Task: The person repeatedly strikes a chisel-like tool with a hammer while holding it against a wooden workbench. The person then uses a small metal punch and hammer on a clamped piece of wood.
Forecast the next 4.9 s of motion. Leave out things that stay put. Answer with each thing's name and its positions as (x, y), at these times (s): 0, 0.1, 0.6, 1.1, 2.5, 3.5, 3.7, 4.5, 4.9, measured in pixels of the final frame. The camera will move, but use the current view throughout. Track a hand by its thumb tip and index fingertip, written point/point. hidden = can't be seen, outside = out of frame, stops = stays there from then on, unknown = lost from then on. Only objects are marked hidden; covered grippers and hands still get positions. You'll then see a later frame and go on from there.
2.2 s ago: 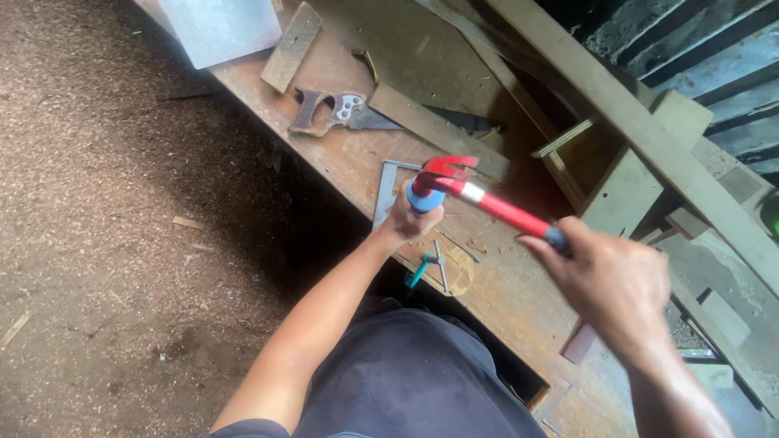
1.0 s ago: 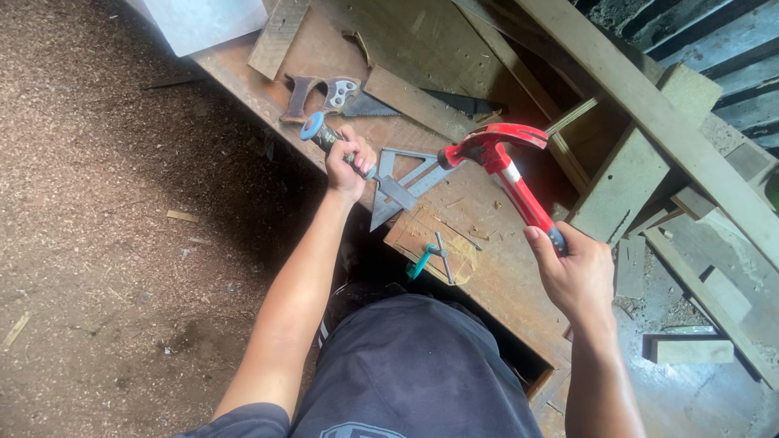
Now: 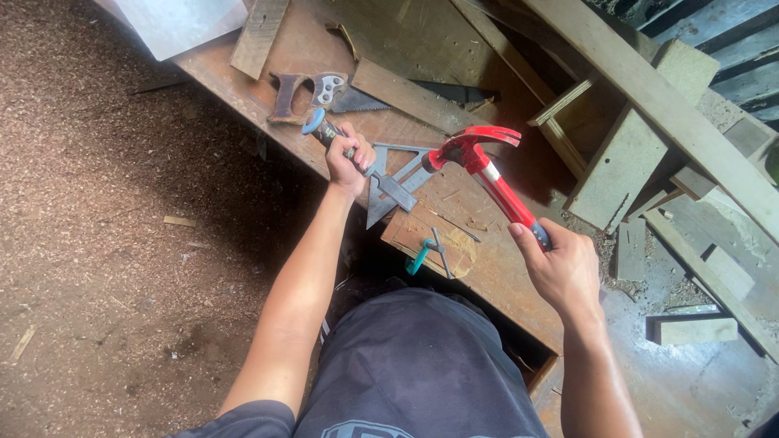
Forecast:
red claw hammer: (503, 192) (502, 192) (505, 187) (501, 192) (536, 203) (566, 190) (507, 200) (514, 202) (596, 187)
chisel with blue cap: (355, 159) (355, 158) (368, 158) (360, 160) (416, 199) (402, 183) (413, 190) stops
left hand: (352, 139)/(351, 145) (354, 139)/(351, 143) (377, 148)/(372, 148) (365, 147)/(361, 148) (436, 189)/(428, 184) (423, 182)/(419, 184) (429, 185)/(422, 174) (433, 193)/(421, 177) (432, 190)/(423, 194)
right hand: (513, 225)/(526, 244) (512, 225)/(528, 244) (514, 224)/(530, 241) (511, 226)/(528, 242) (535, 225)/(560, 227) (559, 218)/(591, 225) (538, 233)/(569, 229) (545, 238)/(579, 238) (598, 216)/(621, 234)

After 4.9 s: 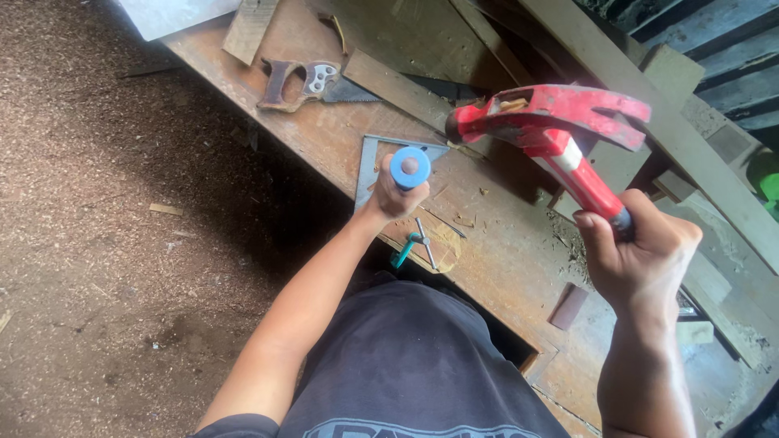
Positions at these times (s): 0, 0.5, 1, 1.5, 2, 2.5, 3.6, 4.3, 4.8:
red claw hammer: (583, 181) (598, 185) (549, 194) (548, 196) (530, 198) (483, 172) (369, 117) (371, 103) (366, 101)
chisel with blue cap: (405, 183) (402, 170) (377, 156) (348, 147) (347, 142) (349, 139) (350, 139) (353, 124) (363, 123)
left hand: (422, 183)/(412, 186) (423, 166)/(416, 171) (392, 157)/(388, 154) (344, 125)/(342, 127) (342, 119)/(340, 123) (358, 132)/(354, 129) (373, 140)/(388, 112) (371, 131)/(390, 105) (375, 122)/(376, 70)
right hand: (583, 209)/(605, 229) (588, 207)/(606, 223) (551, 223)/(573, 231) (545, 224)/(559, 233) (530, 229)/(544, 240) (488, 209)/(498, 220) (391, 169)/(381, 152) (373, 161)/(370, 129) (376, 153)/(368, 100)

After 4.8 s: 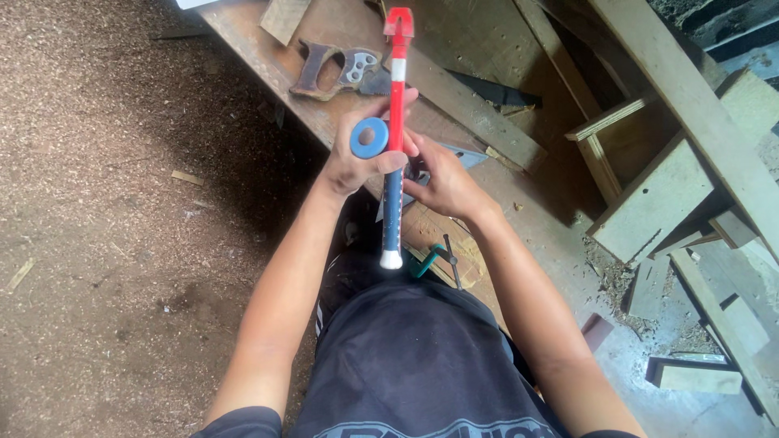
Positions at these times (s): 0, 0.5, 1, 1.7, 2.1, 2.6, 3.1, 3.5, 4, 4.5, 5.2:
red claw hammer: (396, 134) (393, 168) (351, 156) (338, 186) (330, 193) (338, 199) (337, 197) (326, 191) (272, 157) (255, 115) (248, 107)
chisel with blue cap: (389, 153) (397, 170) (437, 178) (446, 134) (436, 135) (453, 142) (439, 141) (415, 122) (387, 132) (390, 134) (358, 167)
left hand: (402, 160)/(410, 98) (397, 187)/(401, 149) (364, 136)/(365, 142) (348, 163)/(359, 173) (337, 169)/(349, 176) (347, 171)/(359, 180) (346, 169)/(358, 176) (330, 161)/(344, 170) (274, 124)/(292, 137) (271, 92)/(281, 111) (274, 82)/(284, 100)
right hand: (399, 183)/(397, 127) (412, 185)/(411, 157) (437, 187)/(431, 166) (422, 123)/(435, 125) (414, 124)/(428, 128) (431, 128)/(443, 135) (414, 128)/(429, 136) (386, 114)/(404, 113) (358, 131)/(373, 116) (361, 138)/(374, 120) (334, 154)/(345, 137)

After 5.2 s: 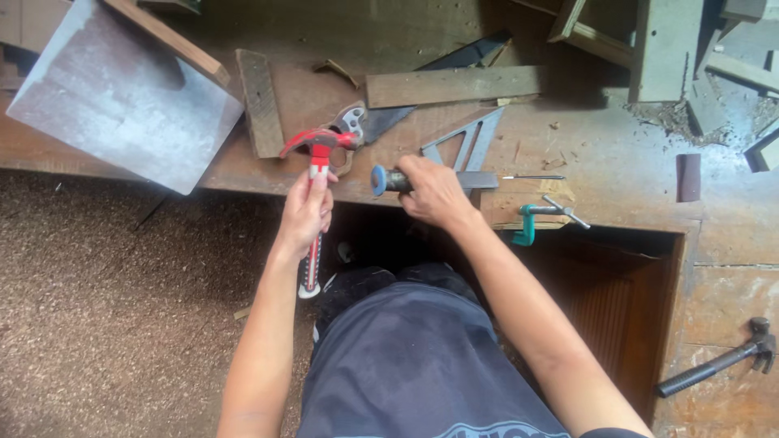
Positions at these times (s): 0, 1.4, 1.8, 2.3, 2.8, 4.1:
red claw hammer: (315, 207) (292, 142) (272, 154) (296, 144) (297, 143) (296, 167)
chisel with blue cap: (432, 181) (403, 157) (405, 156) (401, 161) (406, 157) (420, 148)
left hand: (321, 171)/(335, 178) (310, 115)/(316, 132) (289, 133)/(296, 149) (314, 123)/(321, 139) (314, 123)/(320, 138) (311, 152)/(318, 164)
right hand: (403, 187)/(404, 167) (369, 137)/(384, 147) (372, 136)/(384, 146) (368, 145)/(380, 155) (372, 141)/(383, 150) (386, 129)/(400, 139)

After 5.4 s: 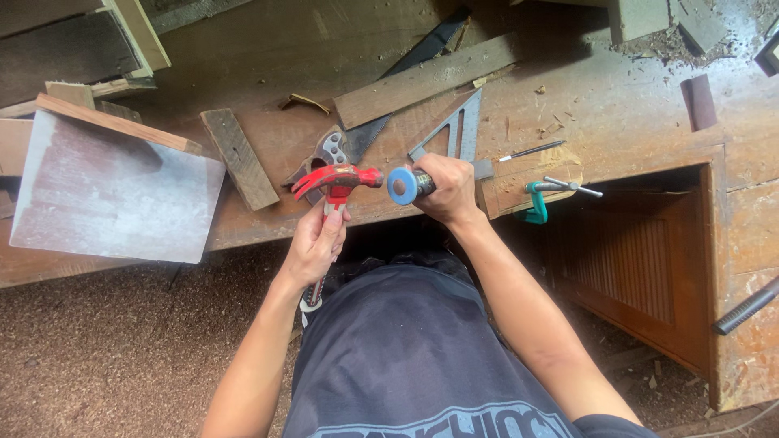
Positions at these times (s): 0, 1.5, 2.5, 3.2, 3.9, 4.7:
red claw hammer: (326, 230) (330, 222) (339, 222) (356, 179) (358, 160) (375, 154)
chisel with blue cap: (441, 178) (444, 177) (444, 173) (444, 136) (425, 146) (425, 146)
green C-clamp: (539, 198) (539, 198) (539, 198) (539, 198) (539, 198) (526, 214)
left hand: (338, 211)/(347, 219) (339, 208)/(353, 203) (342, 207)/(350, 212) (372, 164)/(366, 159) (382, 161)/(363, 123) (526, 238)/(537, 181)
right hand: (400, 169)/(418, 175) (403, 169)/(416, 174) (403, 164)/(420, 169) (425, 151)/(422, 127) (477, 232)/(478, 229) (515, 206)/(502, 198)

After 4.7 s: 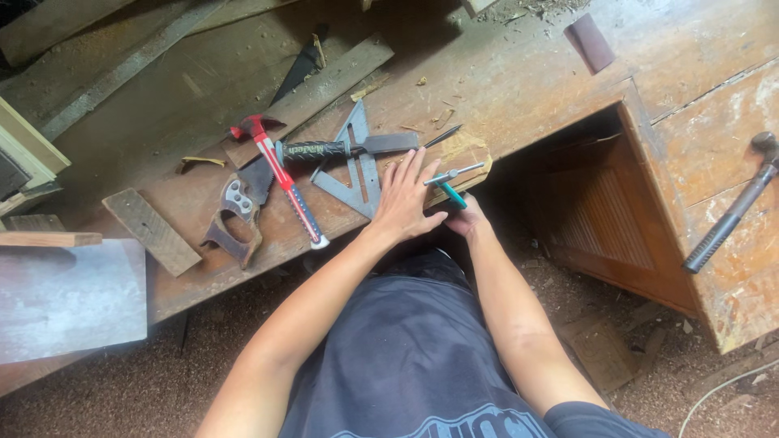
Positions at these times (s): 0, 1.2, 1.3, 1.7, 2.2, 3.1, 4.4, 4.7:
green C-clamp: (450, 190) (477, 174) (480, 171) (480, 173) (478, 177) (479, 178) (482, 178) (503, 162)
left hand: (446, 218)/(437, 158) (472, 172)/(478, 156) (472, 168)/(473, 153) (471, 171)/(475, 154) (472, 173)/(462, 164) (470, 177)/(470, 162) (475, 179)/(490, 155) (503, 173)/(495, 155)
right hand: (449, 181)/(435, 176) (458, 162)/(449, 164) (458, 164)/(449, 165) (457, 165)/(448, 166) (455, 168)/(443, 170) (455, 176)/(445, 170) (465, 165)/(449, 166) (486, 171)/(466, 165)

